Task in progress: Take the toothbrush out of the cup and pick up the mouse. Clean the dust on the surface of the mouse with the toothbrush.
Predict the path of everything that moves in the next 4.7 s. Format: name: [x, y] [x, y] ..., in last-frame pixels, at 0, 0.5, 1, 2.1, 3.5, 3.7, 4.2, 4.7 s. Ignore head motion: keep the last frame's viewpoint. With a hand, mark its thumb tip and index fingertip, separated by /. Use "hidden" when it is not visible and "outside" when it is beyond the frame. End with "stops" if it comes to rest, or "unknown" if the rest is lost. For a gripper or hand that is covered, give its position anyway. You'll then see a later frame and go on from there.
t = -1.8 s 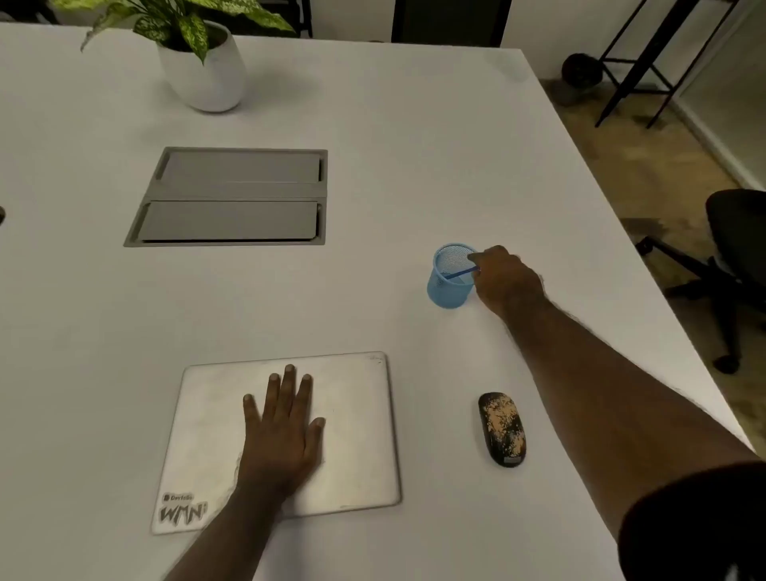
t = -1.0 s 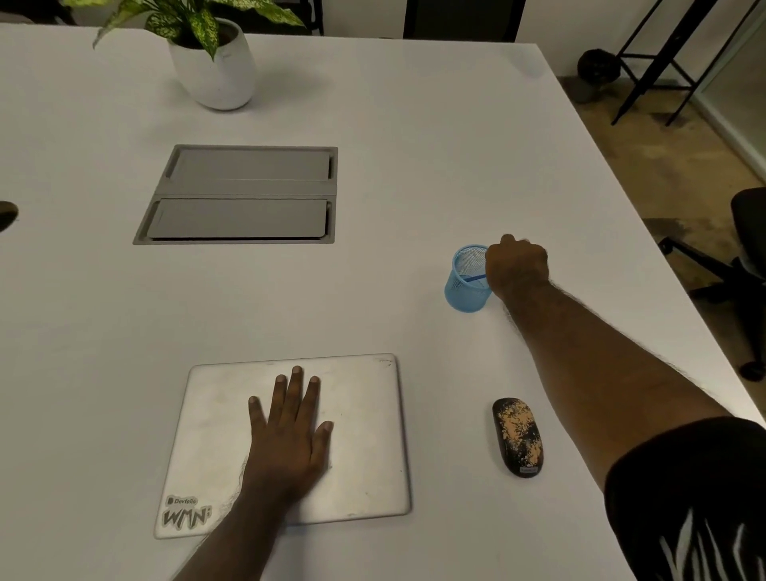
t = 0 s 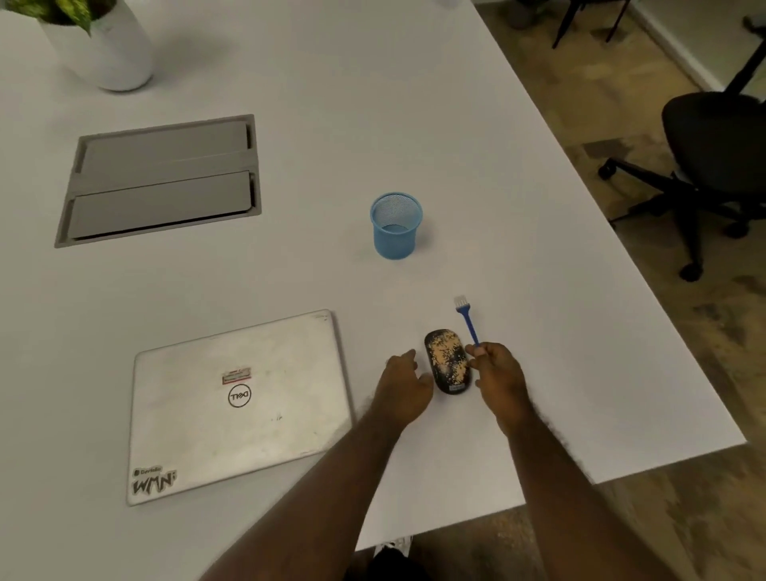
small blue brush with white bristles: [468, 322] [474, 325] [542, 357] outside outside outside outside outside
black wireless computer mouse: [448, 361] [450, 360] [497, 400] outside outside outside outside outside
left hand: [427, 373]/[415, 355] [444, 369]/[436, 357] [488, 414]/[487, 395] outside outside outside outside outside
right hand: [477, 351]/[469, 351] [481, 354]/[469, 352] [545, 402]/[532, 394] outside outside outside outside outside

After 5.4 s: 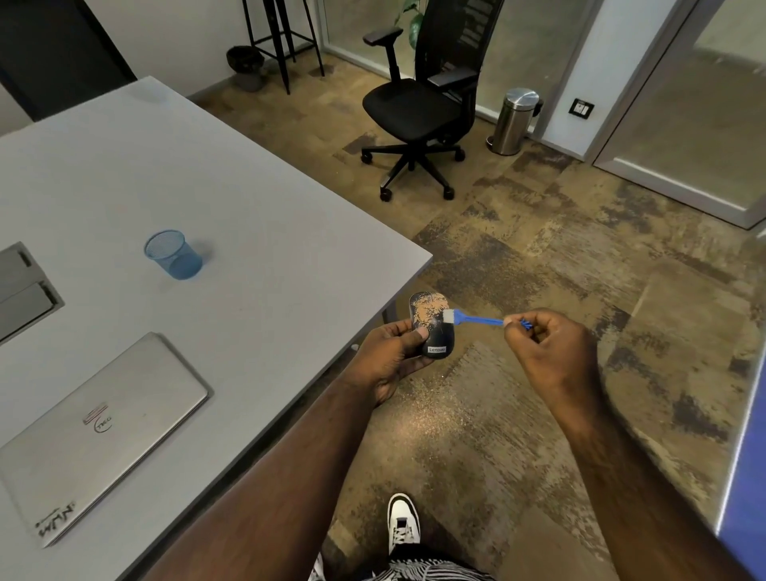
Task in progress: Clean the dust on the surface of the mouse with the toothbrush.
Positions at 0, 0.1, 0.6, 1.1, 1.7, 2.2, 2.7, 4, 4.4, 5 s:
small blue brush with white bristles: [483, 320] [491, 320] [493, 301] [488, 315] [506, 343] [512, 342] [502, 347] [509, 315] [504, 310] [499, 313]
black wireless computer mouse: [432, 323] [433, 325] [435, 323] [437, 333] [443, 333] [446, 333] [446, 335] [452, 335] [454, 337] [457, 339]
left hand: [427, 334]/[435, 328] [428, 334]/[435, 327] [429, 336]/[438, 324] [423, 325]/[453, 322] [425, 317]/[457, 326] [428, 316]/[457, 323] [428, 317]/[456, 324] [433, 316]/[461, 328] [437, 318]/[466, 328] [439, 320]/[468, 330]
right hand: [509, 321]/[508, 325] [513, 319]/[511, 322] [524, 313]/[512, 314] [521, 329]/[511, 329] [534, 352]/[529, 355] [536, 349]/[532, 353] [528, 352]/[526, 355] [534, 316]/[530, 321] [526, 310]/[522, 314] [523, 310]/[517, 314]

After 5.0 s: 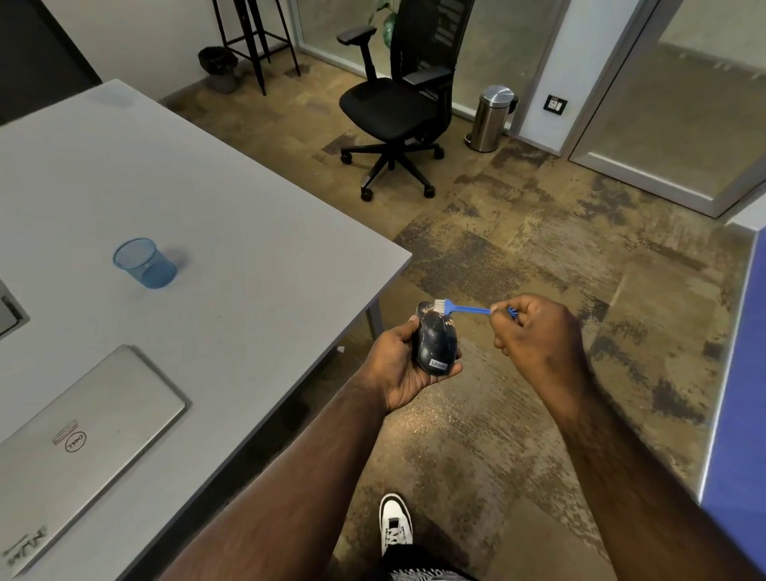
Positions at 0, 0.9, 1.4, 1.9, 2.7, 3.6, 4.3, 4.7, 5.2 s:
small blue brush with white bristles: [473, 310] [488, 300] [492, 315] [484, 319] [460, 317] [473, 299] [465, 304] [473, 285] [474, 283]
right hand: [496, 306]/[491, 310] [511, 300]/[506, 303] [514, 311]/[510, 315] [510, 318]/[506, 324] [490, 313]/[484, 318] [500, 296]/[490, 304] [491, 296]/[483, 295] [505, 275]/[491, 276] [507, 273]/[495, 272]

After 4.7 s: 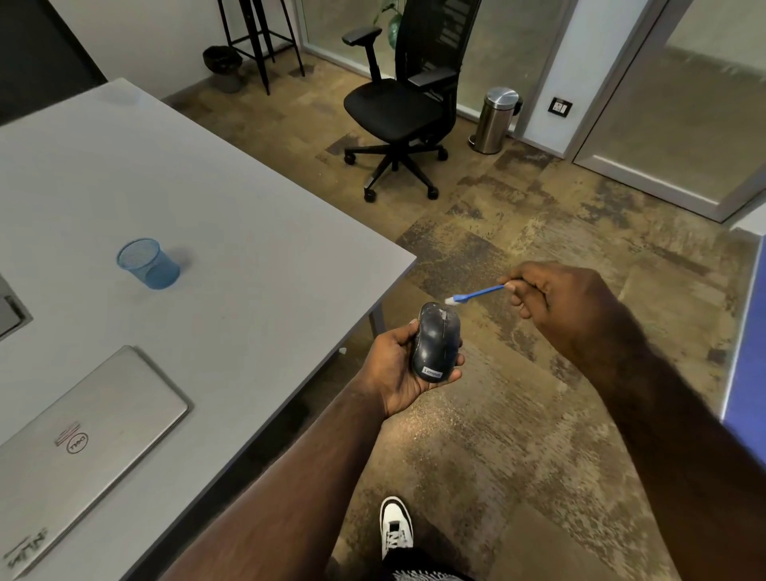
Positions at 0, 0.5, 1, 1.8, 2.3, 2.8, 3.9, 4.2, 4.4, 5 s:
small blue brush with white bristles: [481, 292] [483, 290] [483, 304] [482, 324] [473, 302] [478, 299] [480, 313] [473, 304] [491, 286] [499, 299]
black wireless computer mouse: [436, 343] [438, 342] [432, 339] [425, 329] [436, 334] [436, 335] [429, 331] [436, 338] [441, 340] [434, 338]
left hand: [418, 326]/[451, 336] [421, 325]/[453, 335] [414, 323]/[449, 332] [408, 315]/[442, 319] [418, 318]/[451, 324] [418, 319]/[449, 327] [413, 318]/[447, 324] [418, 320]/[449, 328] stops
right hand: [515, 283]/[500, 283] [517, 280]/[504, 279] [519, 289]/[504, 286] [511, 305]/[499, 306] [500, 295]/[489, 297] [502, 289]/[492, 292] [508, 304]/[500, 303] [501, 294]/[491, 298] [513, 275]/[501, 282] [530, 287]/[521, 295]

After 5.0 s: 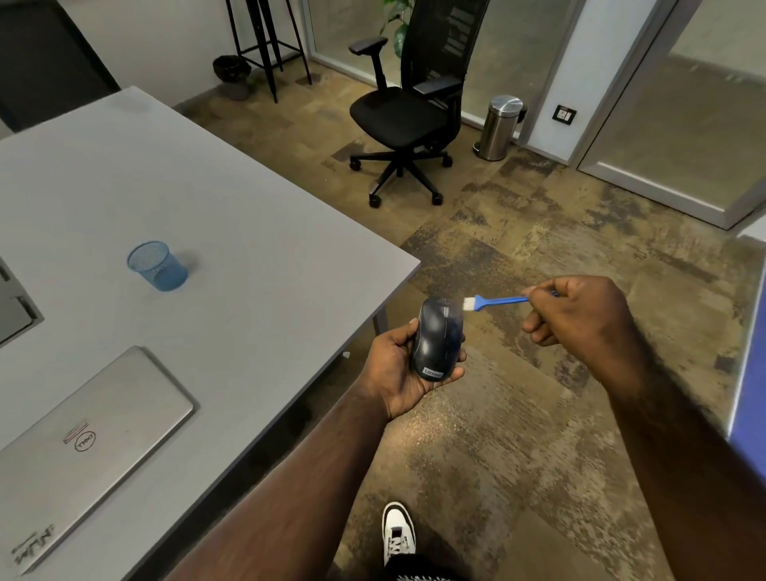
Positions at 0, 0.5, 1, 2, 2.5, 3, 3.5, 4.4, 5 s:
small blue brush with white bristles: [502, 301] [482, 317] [473, 315] [475, 319] [465, 315] [483, 296] [467, 317] [483, 292] [476, 297]
black wireless computer mouse: [437, 339] [429, 336] [424, 330] [420, 325] [422, 327] [427, 329] [427, 334] [430, 336] [434, 336]
left hand: [421, 326]/[456, 332] [413, 323]/[450, 327] [407, 319]/[447, 323] [403, 315]/[443, 317] [405, 316]/[446, 320] [407, 318]/[447, 321] [410, 321]/[443, 327] [415, 323]/[448, 329] [417, 322]/[450, 330]
right hand: [531, 289]/[523, 297] [509, 300]/[502, 303] [502, 313]/[487, 306] [504, 308]/[494, 304] [495, 307]/[486, 301] [506, 293]/[498, 288] [496, 306]/[484, 303] [509, 284]/[497, 284] [504, 287]/[491, 286]

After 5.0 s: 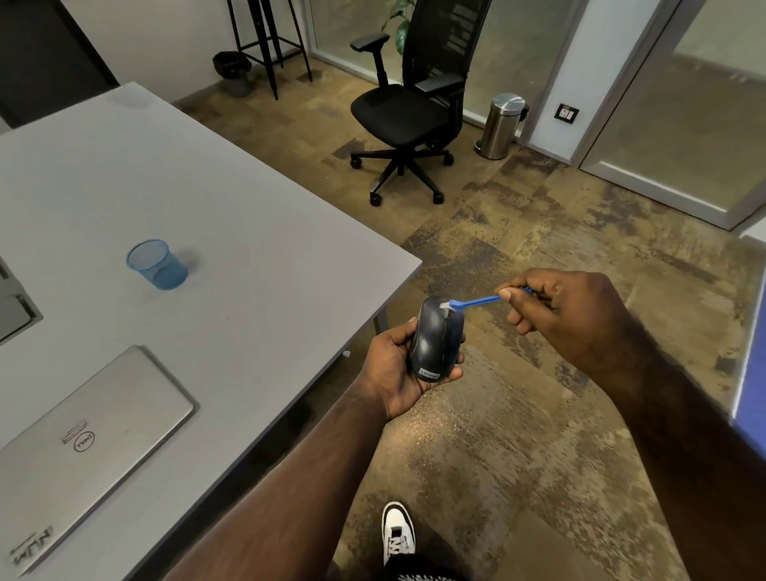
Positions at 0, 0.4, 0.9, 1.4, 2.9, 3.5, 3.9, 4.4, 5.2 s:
small blue brush with white bristles: [481, 301] [494, 297] [483, 305] [489, 306] [454, 346] [472, 290] [459, 312] [458, 338] [478, 331]
left hand: [421, 325]/[454, 332] [422, 324]/[457, 330] [419, 325]/[457, 331] [409, 321]/[450, 326] [408, 322]/[435, 323] [414, 319]/[443, 321] stops
right hand: [509, 290]/[496, 289] [518, 285]/[508, 284] [514, 291]/[504, 296] [518, 292]/[512, 294] [475, 334]/[467, 338] [498, 285]/[488, 281] [481, 303]/[476, 311] [475, 319]/[473, 328] [500, 315]/[493, 318]

